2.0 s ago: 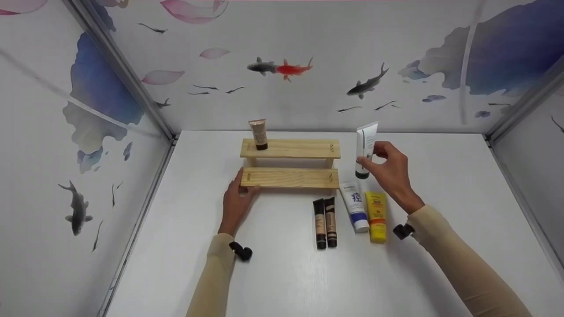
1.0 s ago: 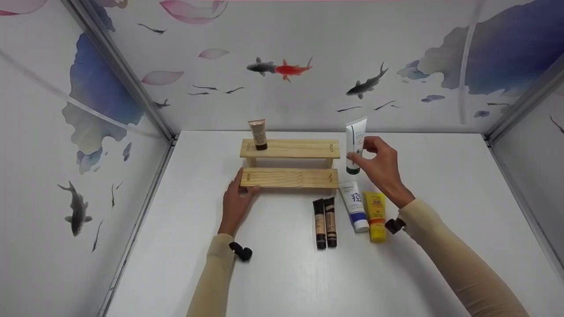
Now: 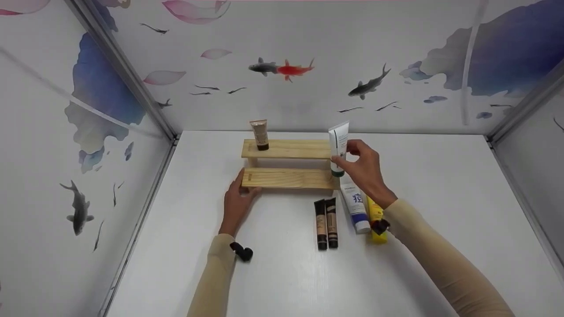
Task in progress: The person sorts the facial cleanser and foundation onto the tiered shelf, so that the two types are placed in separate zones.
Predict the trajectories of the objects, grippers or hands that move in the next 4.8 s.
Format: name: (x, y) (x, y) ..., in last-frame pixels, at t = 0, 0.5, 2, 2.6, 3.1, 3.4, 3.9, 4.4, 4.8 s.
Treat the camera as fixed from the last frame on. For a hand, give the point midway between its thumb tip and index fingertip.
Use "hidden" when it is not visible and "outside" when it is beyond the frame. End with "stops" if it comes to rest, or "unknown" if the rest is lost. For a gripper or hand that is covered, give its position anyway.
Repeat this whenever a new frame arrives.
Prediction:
white tube with dark green cap: (338, 149) (330, 152) (300, 158) (291, 159) (285, 161) (282, 161) (276, 162) (271, 162) (266, 161)
right hand: (340, 152) (333, 155) (304, 162) (295, 163) (289, 165) (286, 165) (280, 166) (275, 165) (271, 164)

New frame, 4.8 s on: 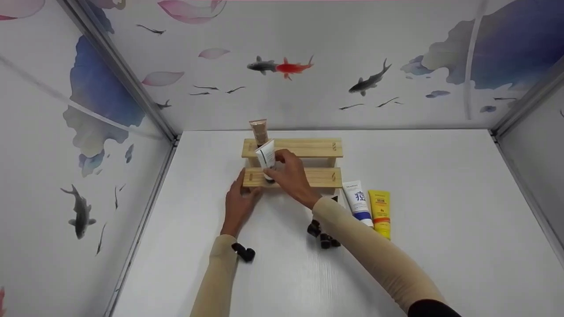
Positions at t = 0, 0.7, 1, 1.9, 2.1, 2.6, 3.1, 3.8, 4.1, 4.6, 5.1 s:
right hand: (272, 164) (267, 164) (267, 164) (282, 163) (283, 164) (287, 165) (293, 167) (307, 175) (311, 177) (318, 177) (324, 178)

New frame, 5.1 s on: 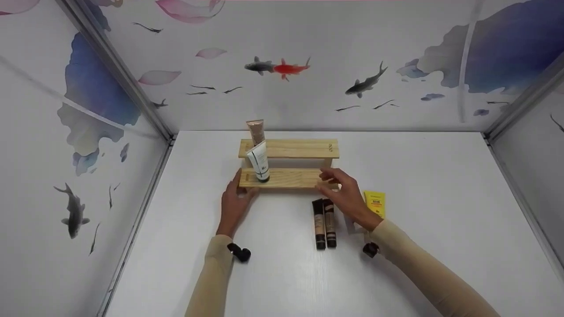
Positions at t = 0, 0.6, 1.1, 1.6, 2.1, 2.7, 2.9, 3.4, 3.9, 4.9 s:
right hand: (321, 179) (329, 182) (333, 184) (338, 187) (344, 190) (356, 191) (358, 191) (365, 194) (373, 197) (381, 204)

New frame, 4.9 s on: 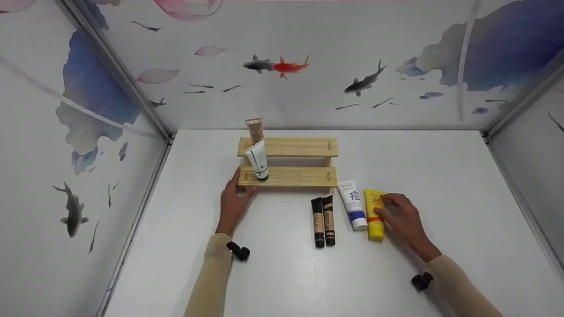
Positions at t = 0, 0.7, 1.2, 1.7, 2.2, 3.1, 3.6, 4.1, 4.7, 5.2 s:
yellow cleanser tube: (375, 214) (381, 214) (377, 215) (375, 215) (374, 215) (385, 209) (389, 208) (394, 206) (399, 204) (402, 202)
right hand: (380, 202) (380, 205) (379, 206) (378, 208) (377, 209) (388, 206) (392, 201) (396, 198) (400, 196) (402, 193)

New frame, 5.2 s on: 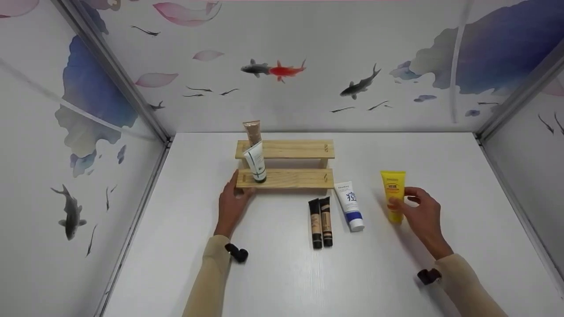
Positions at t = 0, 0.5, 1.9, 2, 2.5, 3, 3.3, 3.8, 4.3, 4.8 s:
yellow cleanser tube: (394, 196) (396, 193) (396, 183) (395, 183) (389, 180) (382, 179) (378, 178) (368, 176) (358, 174) (350, 172)
right hand: (398, 194) (400, 191) (400, 183) (399, 183) (394, 181) (388, 179) (383, 178) (373, 176) (363, 174) (353, 172)

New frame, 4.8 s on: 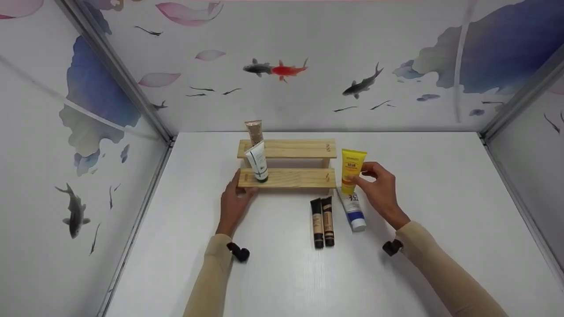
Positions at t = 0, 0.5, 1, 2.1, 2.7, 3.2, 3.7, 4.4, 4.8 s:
yellow cleanser tube: (352, 172) (344, 171) (338, 168) (320, 168) (309, 167) (302, 167) (296, 167) (289, 165) (284, 164)
right hand: (356, 172) (349, 170) (342, 169) (324, 168) (313, 167) (307, 167) (301, 166) (294, 164) (290, 163)

